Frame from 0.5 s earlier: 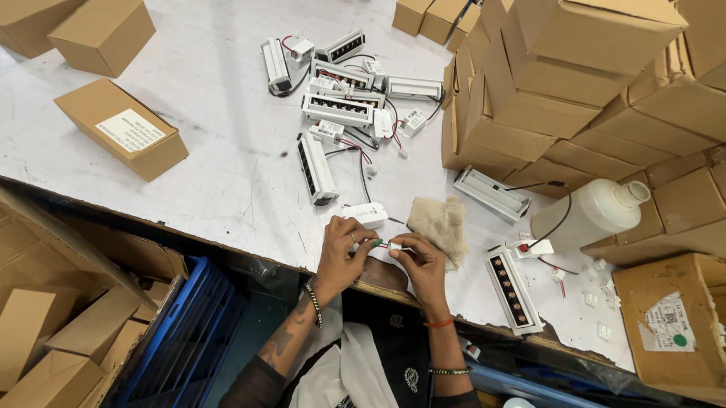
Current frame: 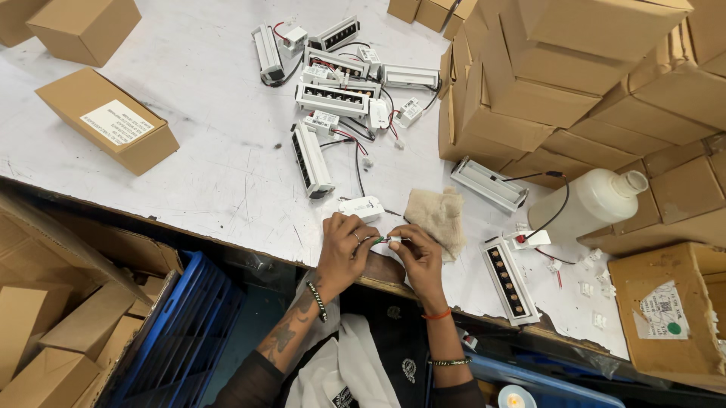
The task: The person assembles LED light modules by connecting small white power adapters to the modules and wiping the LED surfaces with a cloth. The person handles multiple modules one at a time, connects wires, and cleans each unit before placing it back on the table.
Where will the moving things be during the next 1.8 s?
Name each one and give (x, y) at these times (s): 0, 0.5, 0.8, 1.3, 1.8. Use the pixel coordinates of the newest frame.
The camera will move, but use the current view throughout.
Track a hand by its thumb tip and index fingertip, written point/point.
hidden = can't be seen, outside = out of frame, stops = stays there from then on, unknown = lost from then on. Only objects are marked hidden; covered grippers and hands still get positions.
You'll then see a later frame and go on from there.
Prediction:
small green-tipped screwdriver: (372, 239) (373, 238) (375, 237) (375, 240) (332, 210)
left hand: (374, 238)/(376, 235) (376, 238)/(378, 233) (374, 238)/(376, 234) (377, 241)/(379, 237) (345, 212)/(341, 196)
right hand: (389, 245)/(389, 237) (390, 242)/(390, 235) (390, 242)/(389, 234) (390, 244)/(389, 236) (394, 235)/(395, 223)

